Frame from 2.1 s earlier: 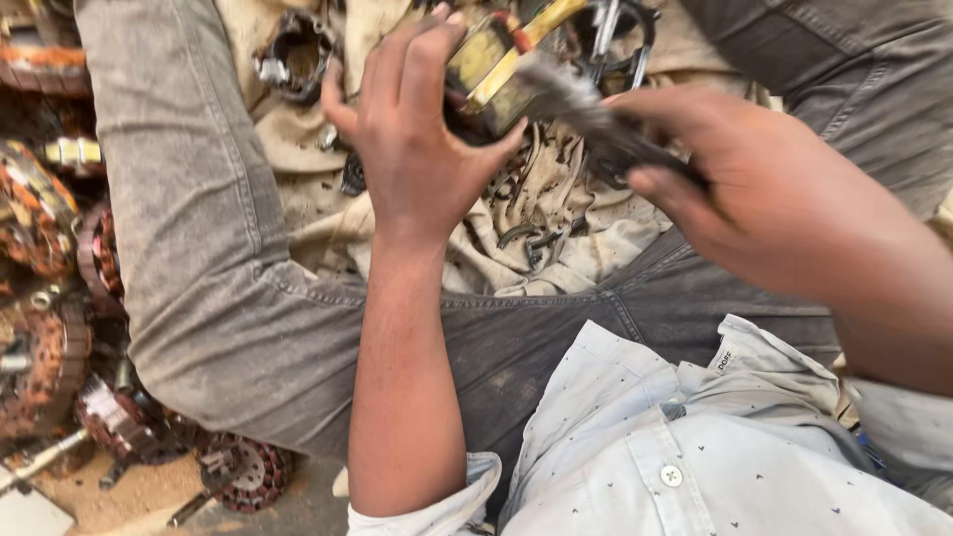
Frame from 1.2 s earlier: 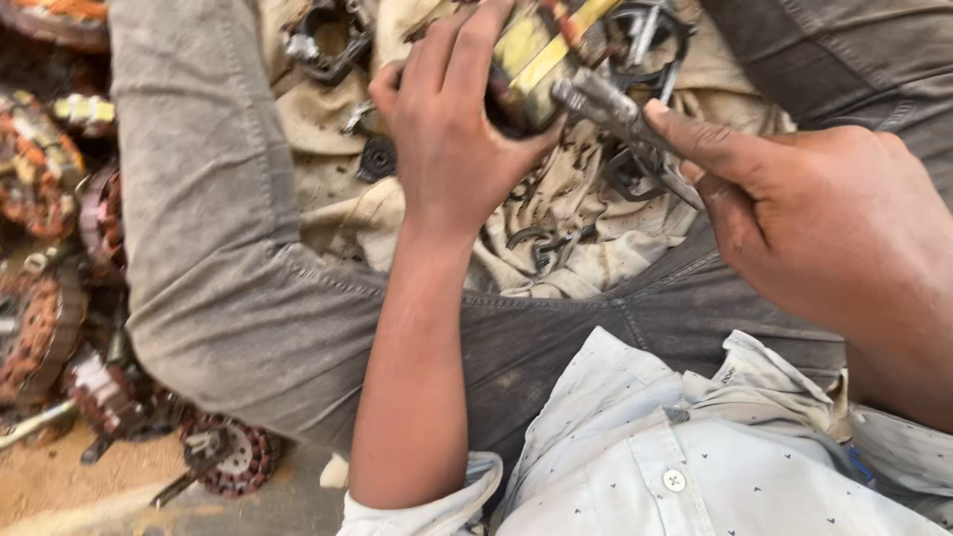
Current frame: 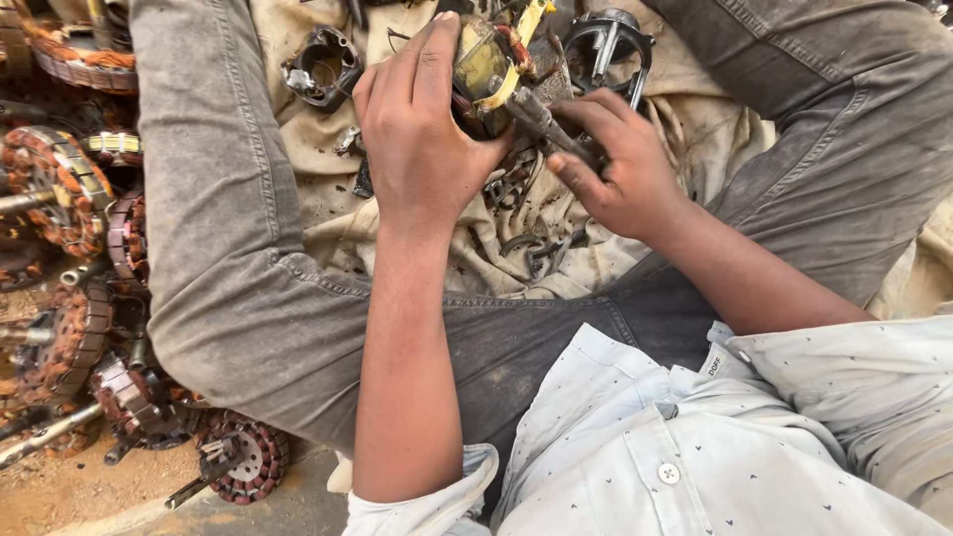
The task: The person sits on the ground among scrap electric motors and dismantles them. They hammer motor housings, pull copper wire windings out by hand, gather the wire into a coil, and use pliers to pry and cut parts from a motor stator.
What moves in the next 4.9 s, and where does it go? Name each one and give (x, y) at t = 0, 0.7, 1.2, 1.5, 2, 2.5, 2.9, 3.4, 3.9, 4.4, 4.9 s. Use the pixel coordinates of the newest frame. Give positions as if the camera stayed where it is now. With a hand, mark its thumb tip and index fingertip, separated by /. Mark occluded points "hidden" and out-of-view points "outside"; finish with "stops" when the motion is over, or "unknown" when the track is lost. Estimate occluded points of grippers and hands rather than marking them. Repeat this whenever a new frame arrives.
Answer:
metal pliers: (554, 134) (545, 154) (562, 145) (555, 153) (549, 148) (539, 131) (528, 134) (507, 127) (545, 161) (568, 100) (563, 97)
motor stator with copper windings: (481, 77) (478, 91) (482, 81) (490, 84) (469, 96) (463, 88) (449, 91) (437, 77) (439, 85) (435, 95) (435, 97)
yellow insulation strip: (517, 60) (518, 55) (514, 55) (520, 66) (515, 49) (501, 43) (486, 75) (487, 49) (479, 62) (462, 81) (463, 76)
left hand: (518, 105)/(448, 14) (515, 125)/(447, 33) (528, 117)/(448, 25) (517, 125)/(454, 43) (506, 143)/(427, 48) (514, 134)/(427, 35) (506, 122)/(419, 40) (493, 112)/(407, 30) (488, 124)/(403, 29) (478, 141)/(406, 34) (481, 141)/(407, 34)
right hand: (553, 163)/(556, 106) (552, 202)/(541, 161) (592, 142)/(579, 163) (589, 136)/(560, 202) (665, 213)/(541, 199) (611, 206)/(545, 147) (544, 190)/(579, 170) (521, 168)/(534, 134) (589, 215)/(569, 208) (614, 148)/(602, 145) (599, 148)/(584, 158)

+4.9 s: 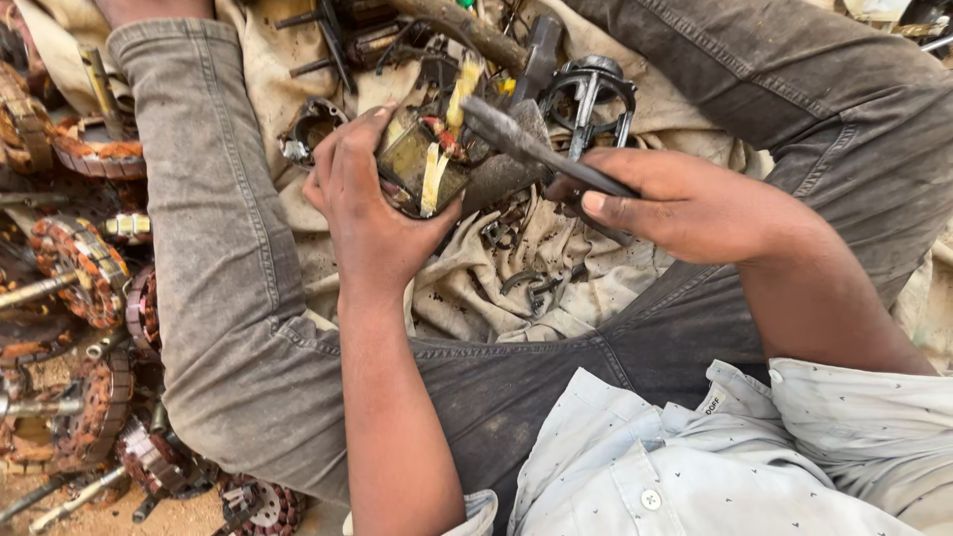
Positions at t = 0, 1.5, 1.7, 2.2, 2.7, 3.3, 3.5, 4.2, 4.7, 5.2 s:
metal pliers: (543, 156) (534, 193) (544, 199) (512, 181) (512, 186) (508, 186) (508, 181) (567, 124) (503, 184) (601, 113)
yellow insulation strip: (445, 141) (445, 128) (442, 128) (441, 136) (432, 137) (440, 121) (432, 128) (433, 126) (433, 135) (425, 122)
left hand: (469, 197)/(387, 112) (462, 194)/(379, 108) (463, 193)/(379, 108) (460, 199)/(383, 109) (464, 196)/(380, 111) (455, 201)/(374, 112) (456, 199)/(376, 111) (450, 202)/(375, 113) (451, 207)/(380, 115) (442, 199)/(366, 112)
right hand: (581, 206)/(570, 212) (569, 268)/(534, 240) (579, 270)/(547, 246) (541, 235)/(515, 217) (553, 204)/(555, 253) (532, 238)/(516, 217) (531, 239)/(511, 214) (572, 193)/(552, 199) (535, 236)/(525, 241) (615, 182)/(599, 213)

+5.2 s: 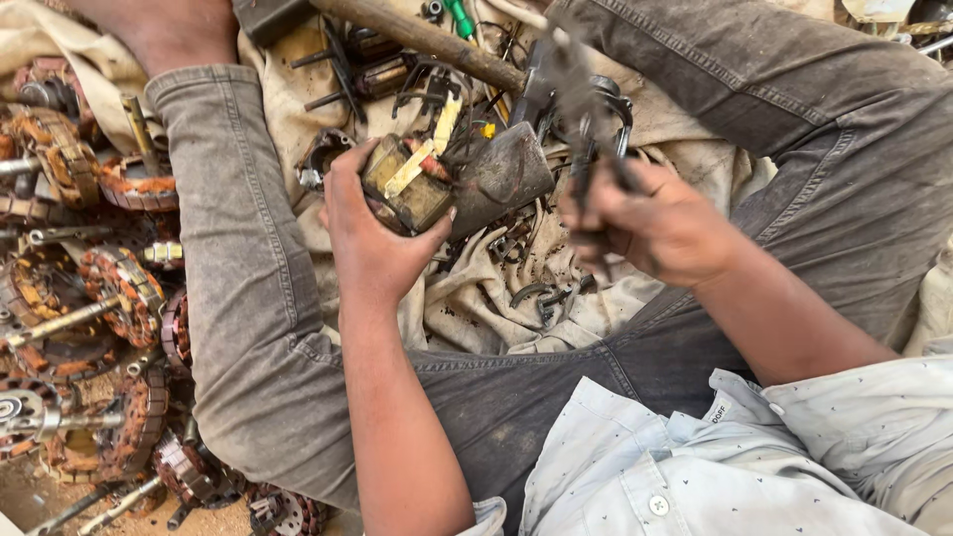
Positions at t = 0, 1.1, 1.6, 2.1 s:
metal pliers: (588, 134) (503, 218) (651, 300) (698, 125)
yellow insulation strip: (426, 149) (441, 162) (570, 219) hidden
left hand: (446, 219)/(371, 143) (474, 224)/(388, 139) (467, 210)/(375, 137) (471, 227)/(388, 134)
right hand: (604, 199)/(592, 229) (530, 255)/(546, 287) (672, 336)/(694, 363) (722, 188)/(715, 142)

